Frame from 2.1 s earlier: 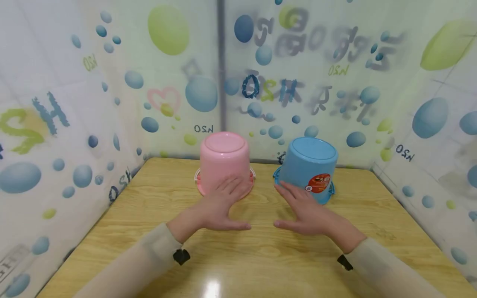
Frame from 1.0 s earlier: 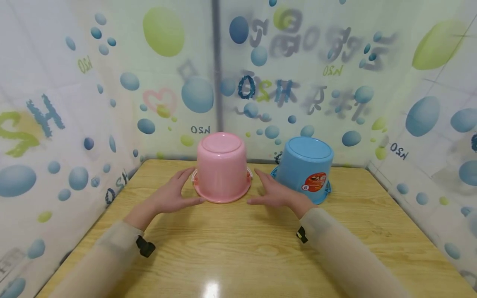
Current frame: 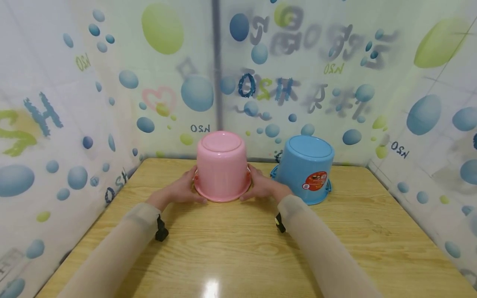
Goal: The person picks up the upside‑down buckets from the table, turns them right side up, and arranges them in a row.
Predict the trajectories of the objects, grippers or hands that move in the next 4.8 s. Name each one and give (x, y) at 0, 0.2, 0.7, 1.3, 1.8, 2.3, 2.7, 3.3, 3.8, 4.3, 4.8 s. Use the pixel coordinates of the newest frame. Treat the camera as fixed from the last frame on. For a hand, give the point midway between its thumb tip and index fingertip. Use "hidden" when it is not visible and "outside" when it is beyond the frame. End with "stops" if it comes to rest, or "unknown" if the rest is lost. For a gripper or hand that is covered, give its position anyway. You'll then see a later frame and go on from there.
pink plastic bucket: (222, 167) (222, 167) (223, 167) (227, 160) (227, 156) (225, 145) (224, 144) (224, 150) (221, 157) stops
left hand: (200, 180) (200, 180) (198, 174) (200, 169) (198, 168) (195, 164) (194, 163) (194, 159) (189, 157) (189, 161) (188, 154)
right hand: (239, 179) (240, 179) (238, 176) (243, 169) (245, 166) (243, 164) (243, 163) (245, 158) (247, 157) (244, 160) (244, 155)

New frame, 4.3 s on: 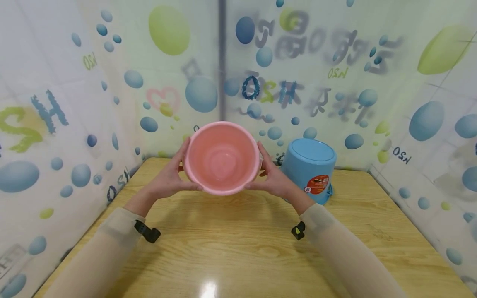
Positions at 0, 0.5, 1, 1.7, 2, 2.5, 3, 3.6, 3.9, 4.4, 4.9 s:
left hand: (192, 162) (191, 154) (192, 151) (191, 145) (190, 144) (187, 142) (197, 137) (252, 172) (269, 191) (279, 194) (278, 186)
right hand: (247, 162) (248, 156) (249, 153) (245, 145) (244, 143) (246, 143) (259, 154) (280, 183) (299, 191) (325, 193) (329, 197)

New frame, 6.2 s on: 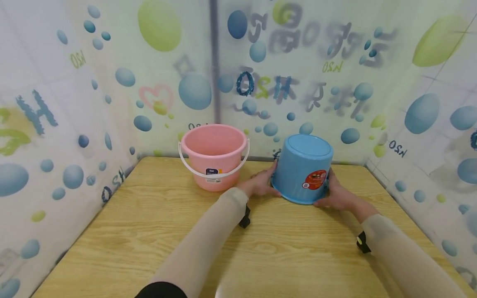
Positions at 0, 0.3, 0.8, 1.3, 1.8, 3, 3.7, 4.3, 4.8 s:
blue plastic bucket: (303, 170) (305, 164) (302, 163) (302, 154) (301, 149) (296, 156) (296, 164) (299, 169) (299, 174)
left hand: (275, 175) (276, 171) (273, 169) (271, 162) (270, 158) (262, 158) (264, 155) (269, 153) (271, 154)
right hand: (316, 182) (320, 178) (319, 177) (320, 174) (323, 166) (324, 169) (325, 165) (329, 161) (329, 162)

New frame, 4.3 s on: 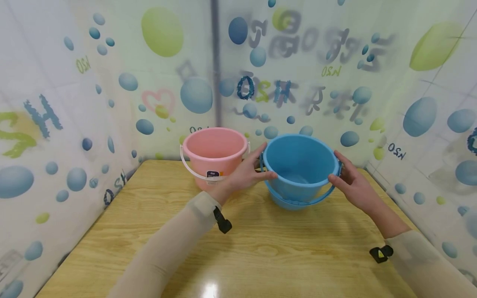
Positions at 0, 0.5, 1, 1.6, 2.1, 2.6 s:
left hand: (269, 156) (271, 156) (272, 153) (273, 150) stops
right hand: (329, 163) (329, 164) (328, 160) (328, 156) stops

